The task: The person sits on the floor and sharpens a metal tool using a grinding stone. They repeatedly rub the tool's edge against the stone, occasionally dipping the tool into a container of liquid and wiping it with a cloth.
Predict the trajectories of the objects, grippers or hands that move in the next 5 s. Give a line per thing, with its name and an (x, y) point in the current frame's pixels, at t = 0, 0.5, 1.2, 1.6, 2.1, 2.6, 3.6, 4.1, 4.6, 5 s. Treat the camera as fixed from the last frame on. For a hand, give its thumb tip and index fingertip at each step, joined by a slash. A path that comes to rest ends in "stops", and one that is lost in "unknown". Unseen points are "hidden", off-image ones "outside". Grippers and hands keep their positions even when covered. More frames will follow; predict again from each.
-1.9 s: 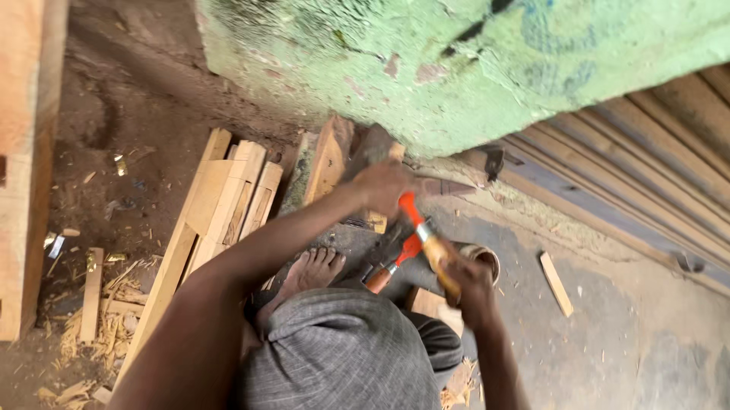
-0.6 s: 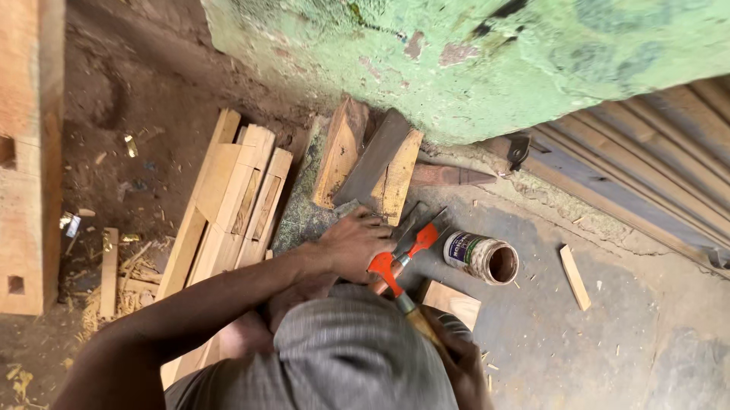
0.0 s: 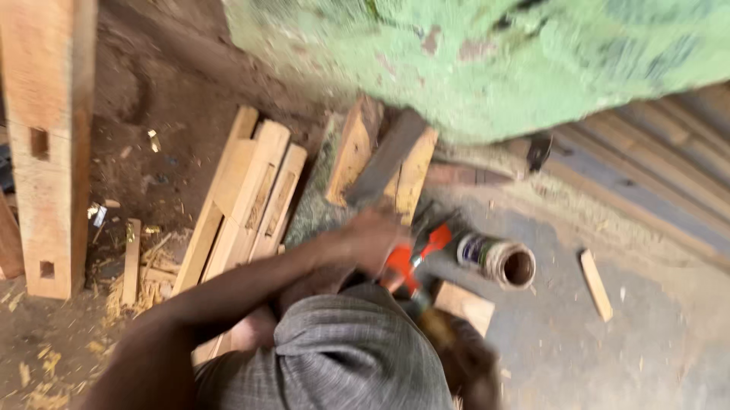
wide orange chisel with light wooden handle: (409, 281) (404, 275) (418, 223) (398, 279) (408, 260) (417, 237) (432, 210) (446, 189) (444, 192) (415, 229)
left hand: (393, 275)/(405, 244) (388, 276)/(405, 240) (390, 230)/(404, 201) (387, 278)/(394, 239) (390, 267)/(400, 226) (403, 236)/(405, 204) (420, 214)/(423, 177) (422, 189)/(435, 160) (422, 197)/(433, 166) (393, 235)/(409, 201)
right hand: (460, 288)/(445, 282) (441, 319)/(435, 298) (458, 271)/(442, 263) (437, 329)/(430, 314) (451, 317)/(436, 295) (453, 289)/(442, 274) (468, 259)/(458, 236) (486, 231)/(476, 208) (483, 242)/(474, 223) (461, 278)/(448, 262)

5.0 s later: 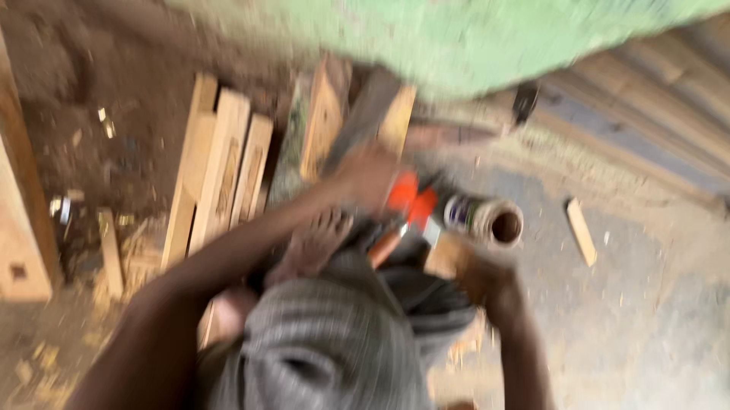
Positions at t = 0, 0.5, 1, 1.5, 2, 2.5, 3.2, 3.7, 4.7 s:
wide orange chisel with light wooden handle: (417, 214) (402, 245) (389, 251) (395, 239) (409, 210) (414, 179) (387, 255) (402, 232) (431, 184)
left hand: (395, 221)/(410, 185) (380, 243)/(397, 203) (372, 242)/(385, 206) (369, 240)/(382, 213) (389, 213)/(397, 186) (391, 187)/(401, 163) (367, 261)/(382, 215) (385, 242)/(392, 198) (415, 187)/(405, 154)
right hand: (468, 262)/(453, 246) (442, 289)/(436, 265) (429, 308)/(424, 284) (432, 300)/(424, 275) (454, 262)/(440, 242) (453, 235)/(440, 223) (425, 314)/(416, 287) (443, 287)/(428, 267) (472, 228)/(458, 208)

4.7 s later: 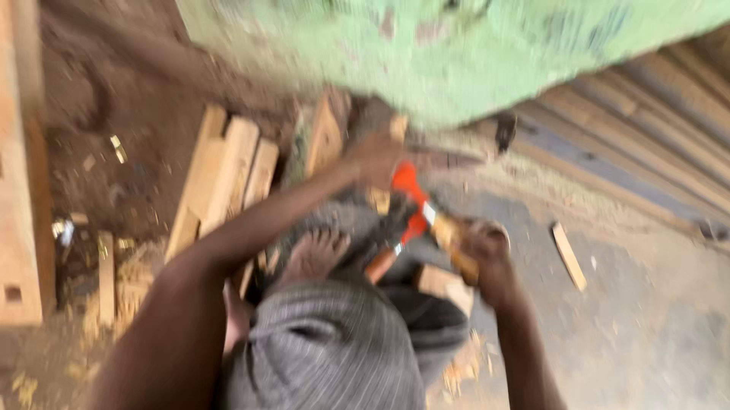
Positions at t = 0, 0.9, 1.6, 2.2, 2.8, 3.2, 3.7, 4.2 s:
wide orange chisel with light wooden handle: (420, 198) (405, 212) (417, 193) (416, 197) (404, 208) (426, 178) (410, 212) (397, 231)
left hand: (405, 202)/(396, 172) (384, 217)/(385, 192) (403, 199)/(406, 169) (406, 207)/(414, 174) (394, 216)/(393, 186) (412, 191)/(411, 155) (393, 221)/(391, 190) (384, 245)/(381, 212)
right hand: (457, 236)/(444, 219) (438, 262)/(438, 263) (456, 236)/(445, 217) (454, 241)/(443, 225) (444, 251)/(434, 232) (471, 229)/(463, 209) (458, 257)/(447, 238) (439, 284)/(429, 268)

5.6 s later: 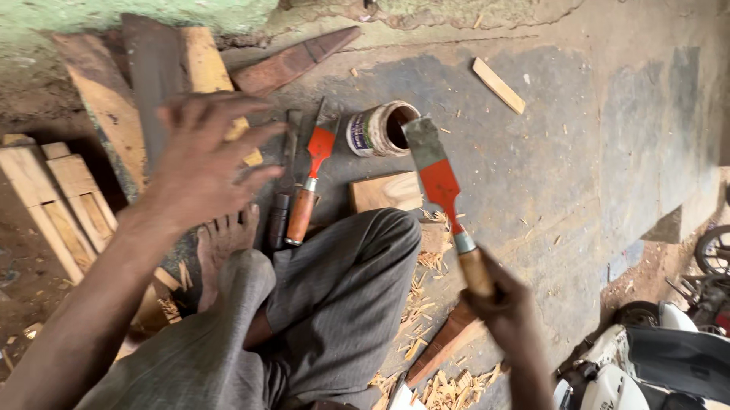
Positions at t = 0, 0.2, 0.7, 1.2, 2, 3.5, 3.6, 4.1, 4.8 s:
wide orange chisel with light wooden handle: (451, 213) (457, 186) (415, 139) (425, 150) (280, 198) (231, 233) (229, 235) (239, 227) (279, 199)
left hand: (278, 175)/(281, 126) (237, 175)/(233, 145) (188, 171)/(181, 156) (189, 178)/(185, 168) (183, 137)/(181, 122) (132, 137)/(148, 156) (127, 140)/(146, 163) (146, 144)/(158, 165) (191, 171)/(131, 156)
right hand: (464, 291)/(476, 245) (489, 247)/(493, 206) (450, 164)/(440, 136) (474, 180)/(466, 149) (333, 265)/(339, 219) (245, 231)/(230, 246) (256, 225)/(217, 237) (252, 227)/(252, 244) (280, 195)/(278, 217)

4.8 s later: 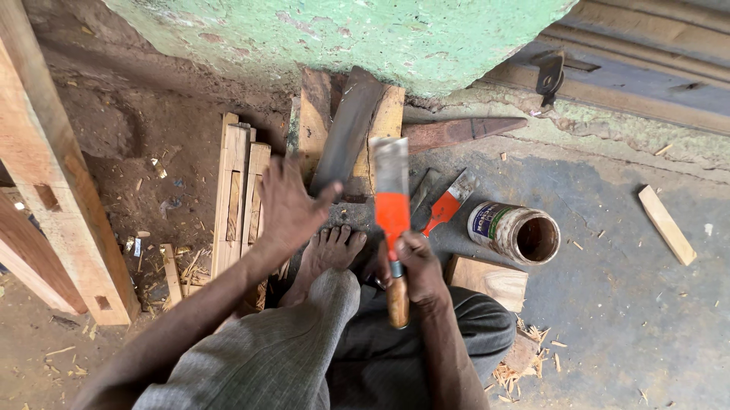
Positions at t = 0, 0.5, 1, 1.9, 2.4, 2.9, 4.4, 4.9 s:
wide orange chisel with light wooden handle: (394, 241) (398, 240) (397, 228) (408, 228) (421, 182) (435, 183) (422, 218) (415, 229)
dark gray sharpening stone: (347, 131) (372, 142) (375, 128) (368, 124) stops
left hand: (338, 187)/(305, 158) (356, 210)/(338, 175) (360, 202)/(345, 162) (375, 218)/(369, 155) (394, 187)/(386, 105) (401, 192)/(397, 106) (386, 234)/(374, 155) (377, 256)/(366, 173)
right hand: (397, 239)/(386, 256) (400, 239)/(392, 254) (390, 237)/(398, 205) (395, 226)/(398, 185) (423, 184)/(416, 166) (435, 190)/(427, 168) (426, 225)/(409, 197) (421, 234)/(407, 203)

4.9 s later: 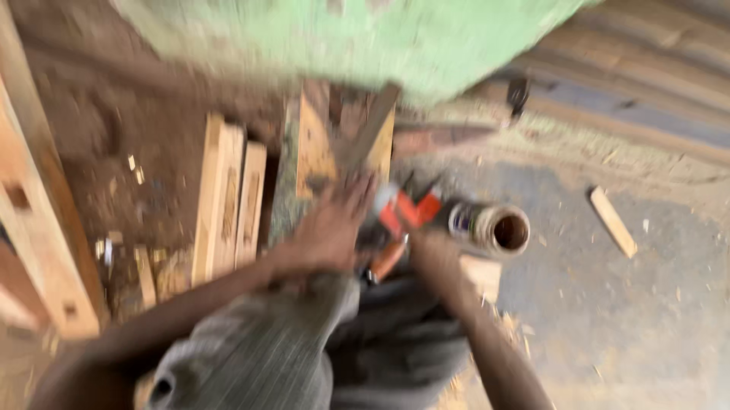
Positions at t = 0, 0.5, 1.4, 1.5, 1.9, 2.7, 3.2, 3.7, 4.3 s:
wide orange chisel with light wooden handle: (414, 231) (411, 249) (425, 207) (423, 205) (426, 204) (430, 203) (435, 188) (442, 174) (443, 162)
left hand: (382, 257)/(370, 180) (388, 258)/(376, 181) (379, 150)/(367, 130) (378, 144)/(365, 135) (374, 141)/(361, 139) (373, 152)/(362, 144) (385, 128)/(372, 128) (395, 106)/(371, 110) (401, 94)/(379, 98)
right hand: (417, 237)/(404, 208) (412, 242)/(395, 215) (419, 215)/(406, 180) (417, 214)/(406, 174) (416, 211)/(407, 170) (421, 207)/(404, 177) (432, 194)/(414, 158) (434, 180)/(421, 142) (435, 171)/(429, 147)

